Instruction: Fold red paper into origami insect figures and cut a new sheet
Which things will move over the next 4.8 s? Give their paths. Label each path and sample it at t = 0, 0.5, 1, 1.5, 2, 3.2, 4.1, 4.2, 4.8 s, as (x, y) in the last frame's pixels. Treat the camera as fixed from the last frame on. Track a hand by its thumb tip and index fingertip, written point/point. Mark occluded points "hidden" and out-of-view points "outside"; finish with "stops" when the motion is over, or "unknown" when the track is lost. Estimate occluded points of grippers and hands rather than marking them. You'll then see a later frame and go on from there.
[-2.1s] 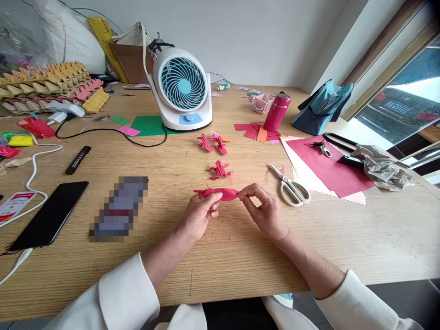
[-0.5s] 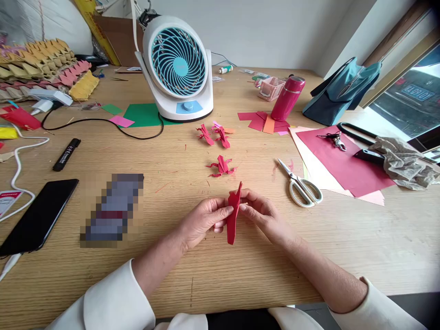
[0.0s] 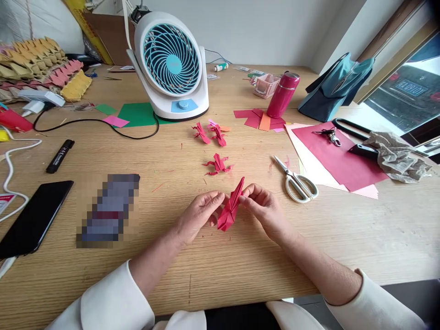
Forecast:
left hand: (229, 195)/(234, 206) (231, 207)/(230, 211) (229, 206)/(227, 208) (226, 207)/(226, 209) (225, 217)/(229, 220) (217, 230)/(229, 218) (216, 230)/(229, 221) stops
right hand: (237, 199)/(243, 201) (239, 197)/(244, 199) (241, 198)/(250, 193) (242, 203)/(241, 205) (244, 212)/(243, 214) (237, 216)/(241, 217) (236, 215)/(238, 220) (236, 216)/(238, 222) (240, 228)/(235, 228)

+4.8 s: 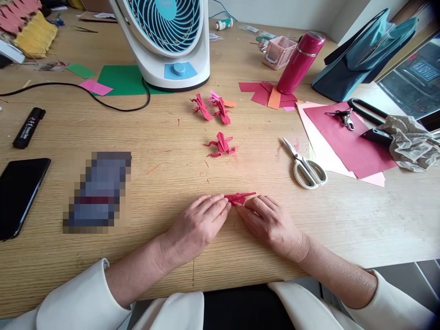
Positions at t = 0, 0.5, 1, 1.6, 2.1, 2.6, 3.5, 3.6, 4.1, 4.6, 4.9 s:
folded red origami paper: (236, 198) (237, 198) (238, 200) (238, 199) (237, 199) (240, 202) (229, 185) (229, 187) (237, 192) (232, 185) (231, 185)
left hand: (220, 216)/(232, 207) (221, 213)/(235, 204) (219, 215)/(235, 204) (218, 215)/(237, 203) (219, 214)/(237, 203) (230, 203)/(231, 209) (242, 186)/(233, 181) (243, 188)/(232, 181) (246, 192)/(231, 191) (242, 185)/(236, 178) (240, 183)/(233, 182)
right hand: (245, 214)/(239, 213) (247, 218)/(239, 217) (246, 222)/(241, 217) (245, 217)/(242, 217) (253, 223)/(246, 219) (259, 231)/(250, 226) (236, 181)/(238, 183) (236, 182)/(238, 184) (244, 177)/(244, 191) (235, 187)/(237, 190) (230, 191)/(237, 193)

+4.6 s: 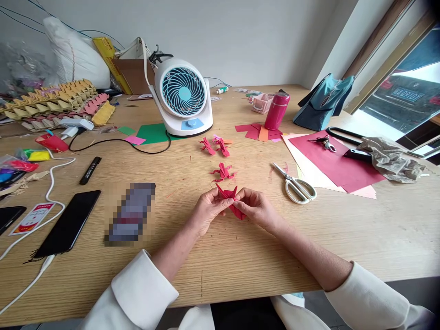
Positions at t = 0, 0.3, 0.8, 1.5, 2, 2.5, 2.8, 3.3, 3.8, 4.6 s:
folded red origami paper: (231, 201) (231, 202) (230, 198) (231, 198) (232, 200) (235, 199) (235, 197) (235, 197) (240, 201) (238, 196)
left hand: (238, 199)/(235, 196) (237, 199)/(233, 200) (235, 196)/(229, 199) (228, 201)/(225, 202) (228, 201)/(227, 203) (228, 199)/(228, 204) (228, 199)/(233, 202) (228, 204)/(235, 206) (230, 204)/(233, 204) (233, 201)/(229, 208)

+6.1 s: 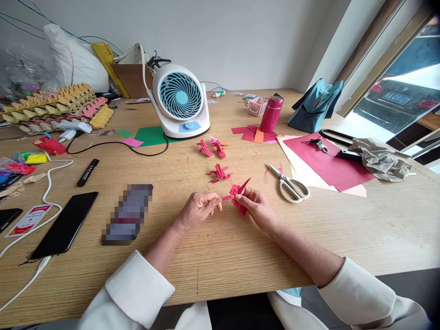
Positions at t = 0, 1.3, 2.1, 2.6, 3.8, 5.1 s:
folded red origami paper: (238, 196) (228, 193) (225, 194) (225, 193) (227, 191) (232, 188)
left hand: (223, 198)/(219, 212) (224, 199)/(220, 202) (224, 197)/(214, 205) (225, 198)/(218, 199) stops
right hand: (234, 194)/(237, 202) (225, 198)/(231, 201) (225, 201)/(228, 202) (225, 199)/(229, 199) (222, 197)/(228, 201) (226, 193)/(230, 197)

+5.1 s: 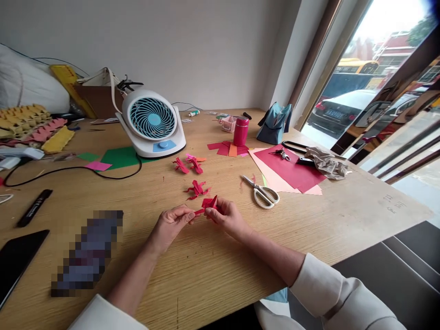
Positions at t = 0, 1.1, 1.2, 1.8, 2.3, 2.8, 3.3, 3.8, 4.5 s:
folded red origami paper: (209, 204) (199, 217) (199, 217) (203, 225) (203, 225) (200, 222) (198, 223) (199, 217) (197, 221)
left hand: (197, 213)/(197, 221) (201, 214)/(200, 212) (201, 214)/(201, 213) (208, 219)/(207, 220) (209, 222)/(207, 220) (207, 217)/(208, 217) (207, 219)/(206, 221) (204, 219)/(206, 216) (202, 220)/(207, 218)
right hand: (202, 210)/(208, 214) (201, 217)/(206, 222) (199, 219)/(206, 224) (206, 214)/(207, 215) (204, 217)/(210, 216) (210, 219)/(209, 219) (210, 216)/(209, 220) (208, 216)/(212, 218) (209, 214)/(213, 221)

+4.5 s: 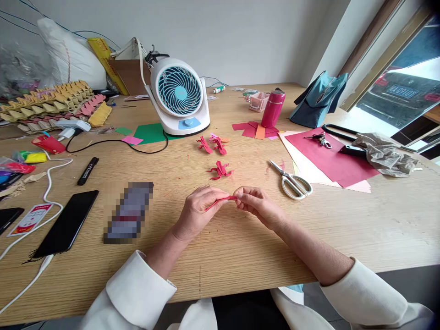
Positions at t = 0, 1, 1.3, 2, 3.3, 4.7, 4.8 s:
right hand: (235, 195)/(237, 203) (232, 199)/(238, 207) (233, 199)/(234, 207) (234, 202)/(233, 206) (231, 207)/(234, 209) (229, 203)/(232, 209) (229, 202)/(231, 208)

